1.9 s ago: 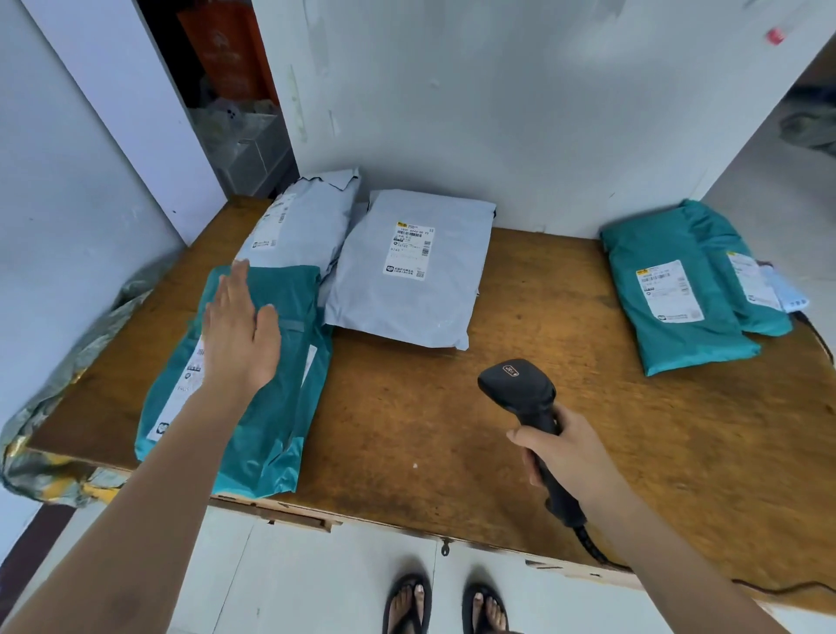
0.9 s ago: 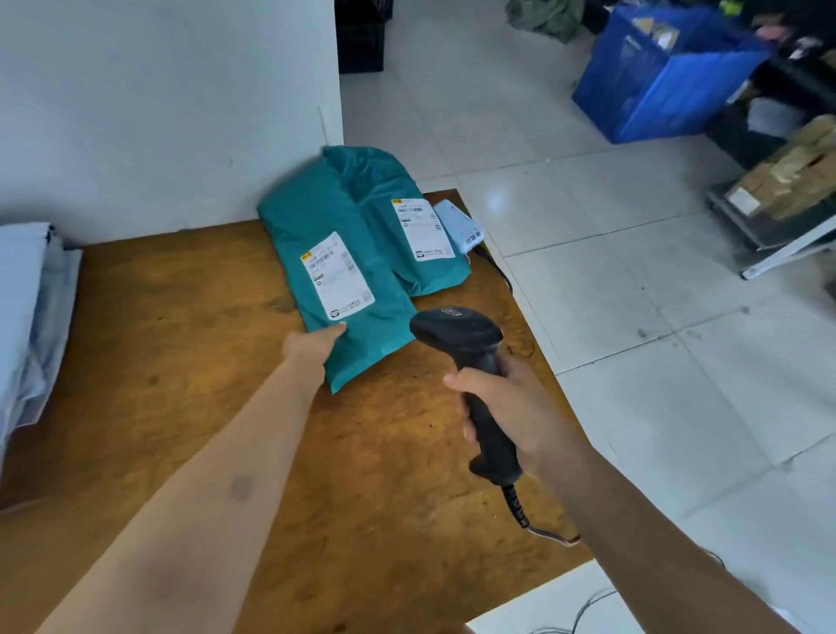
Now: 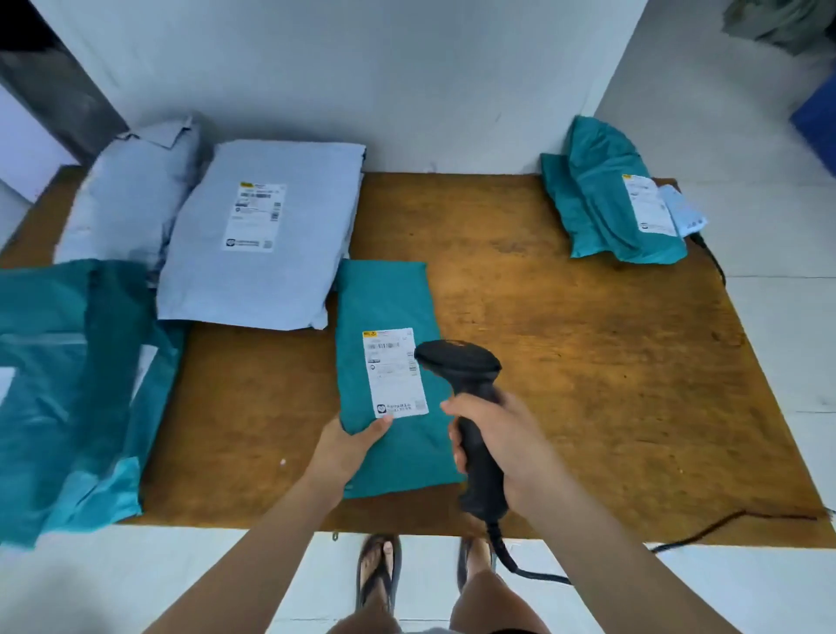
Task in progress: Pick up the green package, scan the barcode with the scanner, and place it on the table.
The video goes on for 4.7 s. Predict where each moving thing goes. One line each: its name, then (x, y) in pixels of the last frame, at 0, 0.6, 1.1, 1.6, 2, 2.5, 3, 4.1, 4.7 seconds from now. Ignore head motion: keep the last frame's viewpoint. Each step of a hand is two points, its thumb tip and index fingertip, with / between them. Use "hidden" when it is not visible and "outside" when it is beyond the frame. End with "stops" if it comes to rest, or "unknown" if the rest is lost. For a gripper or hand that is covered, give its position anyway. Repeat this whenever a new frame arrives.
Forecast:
black barcode scanner: (473, 405) (402, 441) (398, 435) (401, 443) (362, 451) (369, 447) (521, 364) (747, 329) (495, 461)
long green package: (392, 374) (368, 401) (369, 401) (356, 417) (232, 473) (199, 438) stops
medium green package: (624, 196) (624, 196) (624, 196) (624, 196) (624, 196) (624, 196) (624, 196) (598, 269) (410, 407)
left hand: (388, 418)/(373, 416) (350, 460)/(348, 468) (345, 437)/(342, 436) (324, 439)/(328, 438) (169, 493)/(164, 498) (158, 490)/(146, 457) (401, 309)/(396, 310) (560, 307)/(563, 295) (388, 507)/(384, 489)
right hand: (430, 408)/(442, 414) (370, 444)/(379, 442) (366, 440)/(374, 440) (367, 447)/(372, 444) (332, 463)/(342, 464) (340, 455)/(349, 457) (503, 365)/(512, 370) (714, 328)/(719, 335) (468, 473)/(476, 475)

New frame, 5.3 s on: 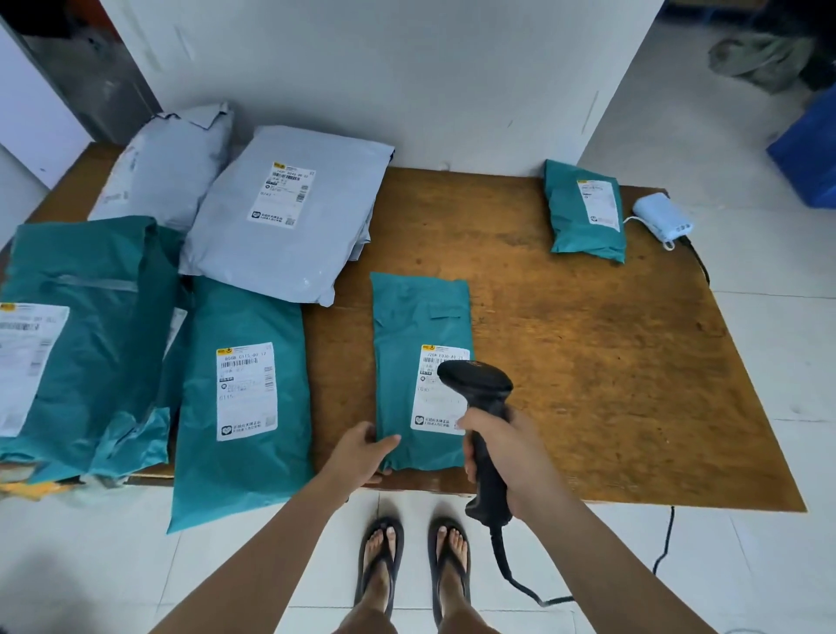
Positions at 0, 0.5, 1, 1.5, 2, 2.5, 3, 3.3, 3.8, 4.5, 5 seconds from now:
black barcode scanner: (485, 421) (499, 429) (484, 400) (446, 393) (472, 363) (694, 300) (760, 289) (699, 301) (504, 415) (484, 432) (494, 427)
medium green package: (423, 373) (425, 372) (318, 361) (214, 377) (218, 384) stops
small green package: (585, 212) (585, 212) (585, 212) (585, 212) (585, 212) (585, 212) (572, 222) (538, 276) (425, 408) (419, 403) (412, 405)
left hand: (398, 436)/(388, 436) (429, 406)/(399, 408) (275, 422)/(282, 408) (235, 424)/(190, 395) (291, 361)/(262, 345) (555, 247)/(539, 251) (586, 243)/(563, 242) (532, 304)/(520, 293) (421, 420)/(411, 433) (401, 424)/(383, 422) (381, 430)/(387, 411)
right hand: (458, 424)/(462, 425) (474, 435)/(477, 432) (453, 407)/(462, 418) (417, 403)/(424, 407) (443, 369)/(449, 371) (668, 298)/(673, 301) (730, 282)/(733, 289) (663, 301)/(672, 308) (481, 420)/(488, 433) (456, 438)/(461, 439) (465, 431)/(472, 437)

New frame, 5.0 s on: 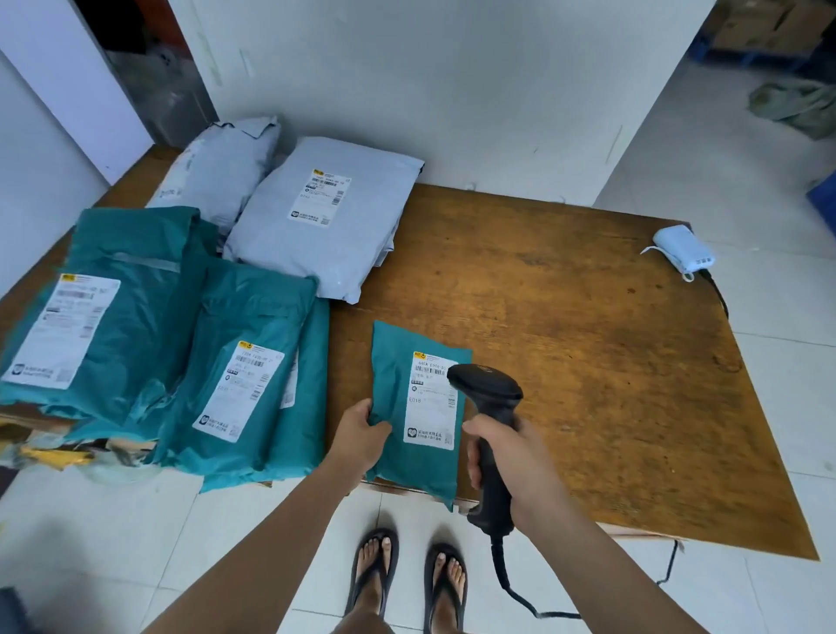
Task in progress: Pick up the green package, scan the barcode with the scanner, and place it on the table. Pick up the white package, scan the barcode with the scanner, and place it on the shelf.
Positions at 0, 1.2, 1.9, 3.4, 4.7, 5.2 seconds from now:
black barcode scanner: (492, 426) (454, 307) (529, 309) (578, 371) (542, 285) (563, 301)
small green package: (418, 408) (285, 363) stops
large white package: (323, 213) (324, 217) (353, 203) (507, 373) (412, 372) (412, 372)
flat white package: hidden hidden (286, 211) (286, 211) (309, 212) (323, 190)
left hand: (386, 425)/(393, 407) (331, 244)/(322, 259) (396, 215)/(385, 218) (462, 374)/(445, 374) (336, 220)/(338, 227) (349, 184)/(349, 183)
right hand: (464, 428)/(470, 433) (429, 313)/(435, 315) (502, 304)/(508, 308) (553, 370)/(552, 373) (517, 286)/(521, 291) (536, 300)/(543, 306)

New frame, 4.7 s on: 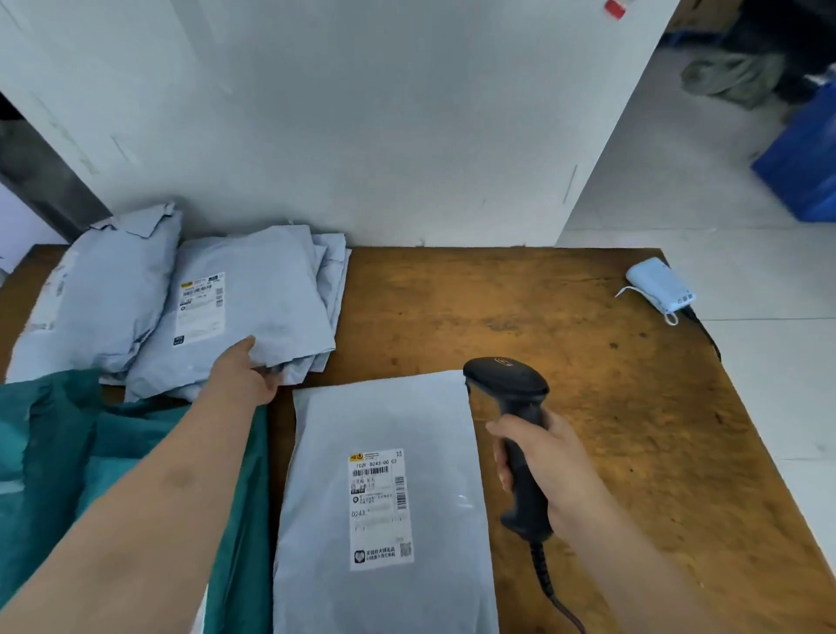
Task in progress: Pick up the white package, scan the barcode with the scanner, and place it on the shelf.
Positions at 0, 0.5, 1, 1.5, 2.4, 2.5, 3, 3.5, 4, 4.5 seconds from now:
black barcode scanner: (519, 425) (549, 448) (776, 515) (757, 563) (687, 541) (691, 542) (681, 537) (678, 527) (675, 519) (648, 531)
flat white package: (232, 309) (241, 292) (546, 430) (566, 459) (592, 470) (592, 470) (592, 468) (602, 476) (439, 526) (438, 521)
left hand: (259, 332)/(264, 336) (261, 301)/(258, 305) (609, 517)/(614, 511) (514, 508)/(474, 493) (544, 525)/(518, 517) (544, 520)/(518, 514) (541, 528)/(509, 513) (549, 529)/(534, 499) (339, 577)/(297, 565) (349, 610)/outside
right hand: (487, 427)/(494, 435) (515, 449)/(524, 457) (733, 511)/(742, 526) (723, 564)/(718, 563) (661, 543)/(651, 538) (663, 542)/(653, 540) (652, 536)/(647, 534) (651, 527)/(649, 526) (642, 522)/(646, 525) (616, 532)/(618, 531)

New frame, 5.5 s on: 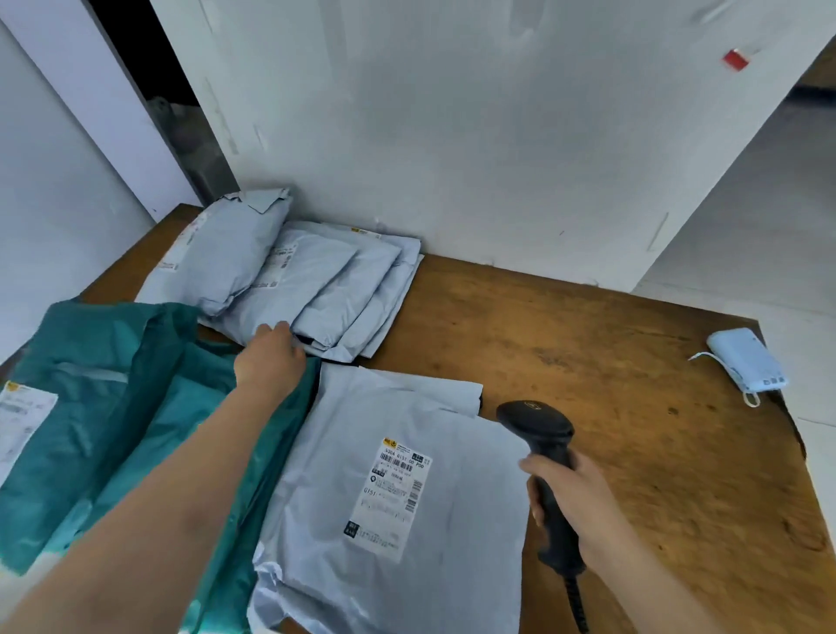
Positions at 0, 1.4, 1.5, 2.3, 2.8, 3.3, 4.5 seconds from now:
black barcode scanner: (547, 464) (651, 440) (724, 475) outside outside outside (734, 633)
bulky white package with flap: (219, 251) (484, 321) (549, 407) (663, 522) (657, 537) (651, 532) (393, 508)
left hand: (294, 348)/(284, 341) (476, 297)/(477, 301) (576, 387)/(567, 396) (667, 592)/(622, 566) (655, 604)/(603, 576) (651, 599)/(588, 567) (375, 490)/(317, 478)
right hand: (520, 467)/(527, 474) (609, 436)/(622, 451) (687, 479)/(701, 496) outside outside outside (680, 614)/outside

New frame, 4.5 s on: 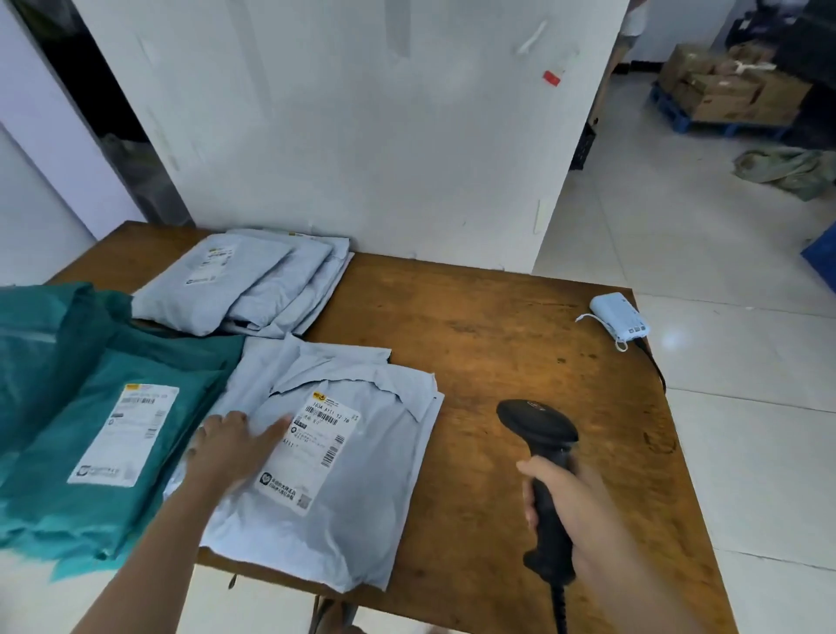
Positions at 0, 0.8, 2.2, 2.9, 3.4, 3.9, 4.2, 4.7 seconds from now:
black barcode scanner: (547, 468) (485, 429) (495, 346) (646, 485) (600, 481) (611, 478) (602, 485) (515, 390)
bulky white package with flap: (320, 460) (291, 432) (272, 424) stops
small white package: (209, 278) (209, 278) (404, 277) (551, 462) (552, 465) (548, 464) (489, 476) (458, 445)
left hand: (290, 422)/(243, 427) (235, 393)/(213, 373) (411, 304)/(408, 307) (477, 458)/(439, 445) (464, 482)/(454, 486) (458, 474)/(455, 481) (400, 480)/(380, 454) (258, 307)/(243, 309)
right hand: (514, 464)/(524, 482) (455, 425)/(462, 436) (477, 344)/(484, 350) (614, 476)/(615, 479) (576, 476)/(574, 478) (583, 472)/(581, 475) (570, 474)/(573, 480) (488, 387)/(498, 390)

